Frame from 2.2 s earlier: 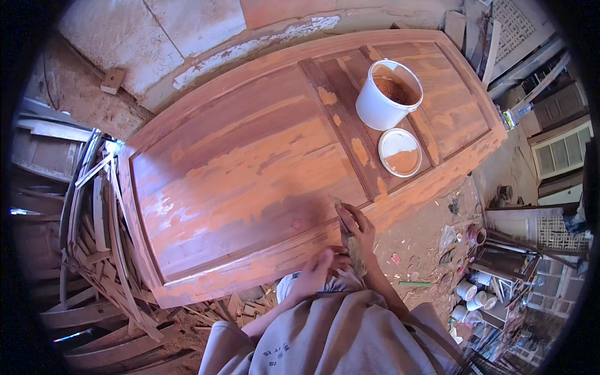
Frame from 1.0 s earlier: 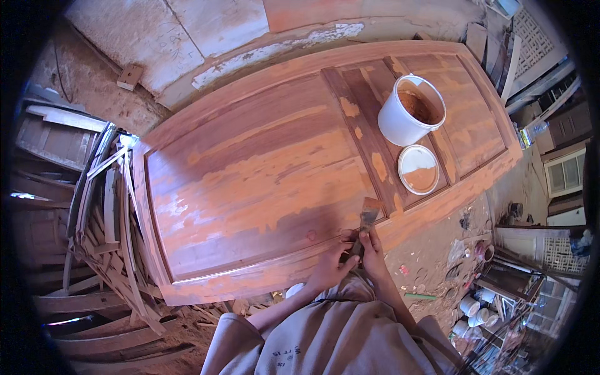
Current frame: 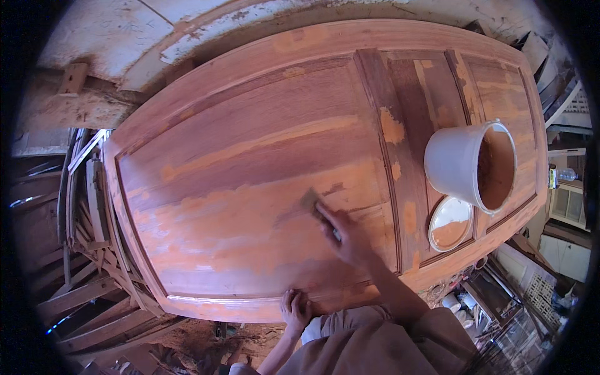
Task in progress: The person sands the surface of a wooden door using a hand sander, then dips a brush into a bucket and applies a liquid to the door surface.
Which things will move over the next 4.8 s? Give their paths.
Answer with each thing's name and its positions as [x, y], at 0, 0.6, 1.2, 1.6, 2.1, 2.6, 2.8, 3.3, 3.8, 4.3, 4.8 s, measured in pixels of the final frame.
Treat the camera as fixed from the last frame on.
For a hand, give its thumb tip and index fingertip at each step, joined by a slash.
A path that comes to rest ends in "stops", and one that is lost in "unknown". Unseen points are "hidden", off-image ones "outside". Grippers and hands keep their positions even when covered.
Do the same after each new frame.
putty knife with metal blade: [322, 214] [363, 217] [375, 294] [384, 302] [439, 308] [425, 314] [421, 305] [436, 265] [432, 264] [430, 269] [429, 269]
left hand: [309, 302]/[300, 294] [312, 296]/[304, 290] [297, 300]/[290, 295] [232, 314]/[223, 316] [227, 306]/[233, 291] [220, 304]/[229, 287] [220, 304]/[230, 288] [218, 307]/[229, 295] [216, 309]/[227, 303] [216, 313]/[226, 310] [221, 310]/[230, 308]
right hand: [325, 228]/[324, 206] [356, 231]/[357, 207] [372, 285]/[377, 264] [388, 294]/[397, 273] [453, 301]/[463, 286] [438, 306]/[448, 292] [432, 298]/[441, 284] [429, 265]/[445, 260] [422, 267]/[442, 264] stops

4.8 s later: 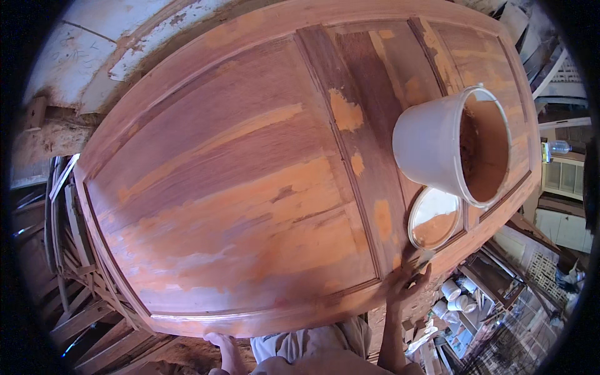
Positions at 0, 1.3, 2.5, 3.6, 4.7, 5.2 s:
putty knife with metal blade: [415, 270] [330, 308] [393, 169] [330, 178] [393, 165] [372, 170]
left hand: [205, 327]/[215, 323] [318, 333]/[312, 317] [182, 324]/[180, 316] [204, 321]/[197, 318] stops
right hand: [411, 271]/[431, 264] [335, 307]/[340, 294] [368, 171]/[370, 167] [345, 183]/[354, 162] [371, 171]/[372, 165] [354, 172]/[361, 174]

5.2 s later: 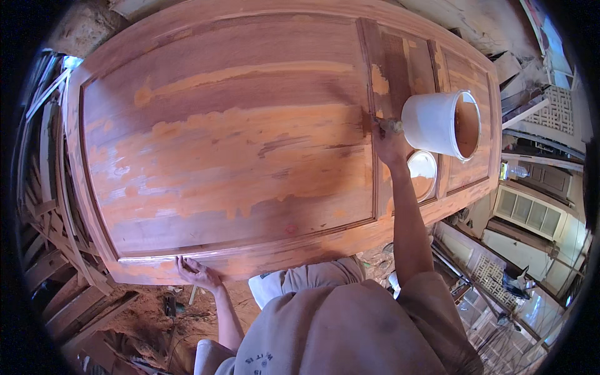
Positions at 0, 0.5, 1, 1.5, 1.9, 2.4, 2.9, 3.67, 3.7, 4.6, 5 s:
putty knife with metal blade: [387, 126] [387, 124] [395, 123] [412, 130] [391, 132] [397, 135] [397, 144] [338, 221] [342, 221] [418, 242] [430, 230]
left hand: [187, 261]/[179, 258] [187, 259]/[178, 257] [187, 260]/[178, 257] [188, 258]/[178, 256] [188, 259]/[179, 257] [187, 259]/[179, 256] [186, 257]/[178, 256] [180, 252]/[173, 248] [179, 251]/[172, 247] [315, 238]/[312, 231] [376, 249]/[371, 241]
right hand: [375, 124]/[377, 128] [375, 124]/[378, 127] [381, 121]/[376, 120] [393, 129]/[388, 129] [379, 132]/[381, 131] [380, 133]/[376, 134] [383, 142]/[374, 141] [321, 227]/[309, 223] [327, 226]/[316, 221] [416, 239]/[409, 236] [429, 230]/[420, 227]

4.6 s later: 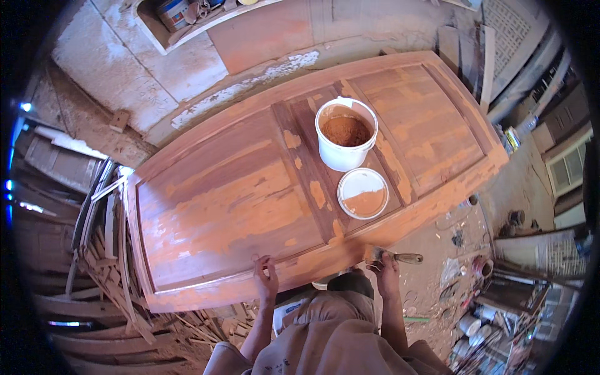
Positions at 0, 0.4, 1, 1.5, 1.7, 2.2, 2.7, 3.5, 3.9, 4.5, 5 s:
putty knife with metal blade: [392, 256] [409, 241] [407, 248] [433, 260] [425, 253] [462, 197] [458, 193] [443, 196] [432, 196] [406, 197] [382, 216]
round white bucket lid: [363, 193] [363, 193] [363, 193] [363, 193] [363, 193] [361, 195] [360, 197] [294, 233] stops
left hand: [271, 263]/[269, 259] [342, 273]/[336, 267] [348, 294]/[337, 285] [378, 317]/[366, 313] [386, 311]/[374, 307] [383, 213]/[375, 209] [359, 222]/[356, 218] [312, 250]/[302, 248] [243, 279]/[234, 287] [252, 272]/[240, 285] [252, 272]/[238, 285]
right hand: [387, 254]/[379, 253] [404, 240]/[394, 241] [399, 253]/[389, 260] [424, 264]/[418, 267] [421, 255]/[416, 259] [457, 199]/[452, 201] [455, 193]/[449, 195] [441, 199]/[436, 199] [422, 200]/[417, 201] [400, 202]/[398, 190] [389, 216]/[391, 196]

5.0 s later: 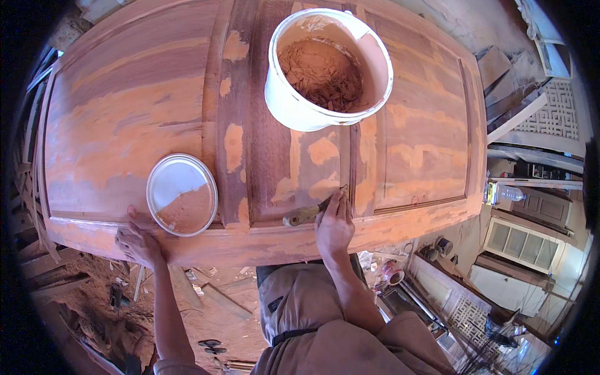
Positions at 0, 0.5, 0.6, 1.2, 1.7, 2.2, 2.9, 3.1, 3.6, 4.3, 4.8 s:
putty knife with metal blade: [316, 209] [403, 204] [398, 203] [370, 198] [373, 198] [390, 201] [373, 205] [382, 203] [358, 200] [396, 191] [377, 186]
right hand: [325, 213]/[341, 190] [383, 198]/[374, 193] [377, 198]/[372, 192] [358, 197]/[358, 185] [352, 196]/[351, 191] [371, 197]/[364, 207] [354, 202]/[354, 194] [370, 201]/[362, 196] [345, 204]/[354, 188] [375, 191]/[372, 185] [361, 187]/[359, 179]

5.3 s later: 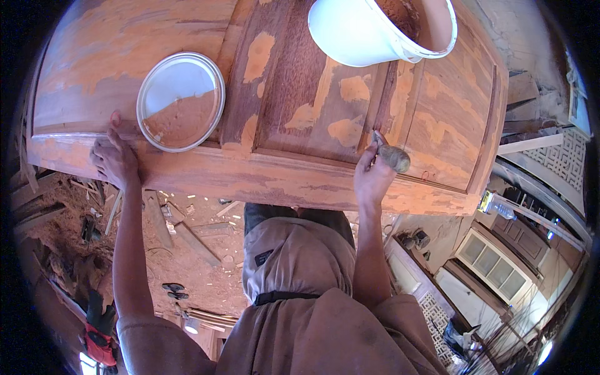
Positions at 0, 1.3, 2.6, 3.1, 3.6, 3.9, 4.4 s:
putty knife with metal blade: [386, 152] [386, 164] [417, 193] [415, 168] [420, 195] [420, 211] [408, 220]
right hand: [374, 147]/[376, 134] [373, 158]/[373, 151] [407, 187]/[401, 175] [398, 172]/[402, 164] [412, 198]/[408, 191] [428, 215]/[423, 200] [404, 226]/[422, 215]

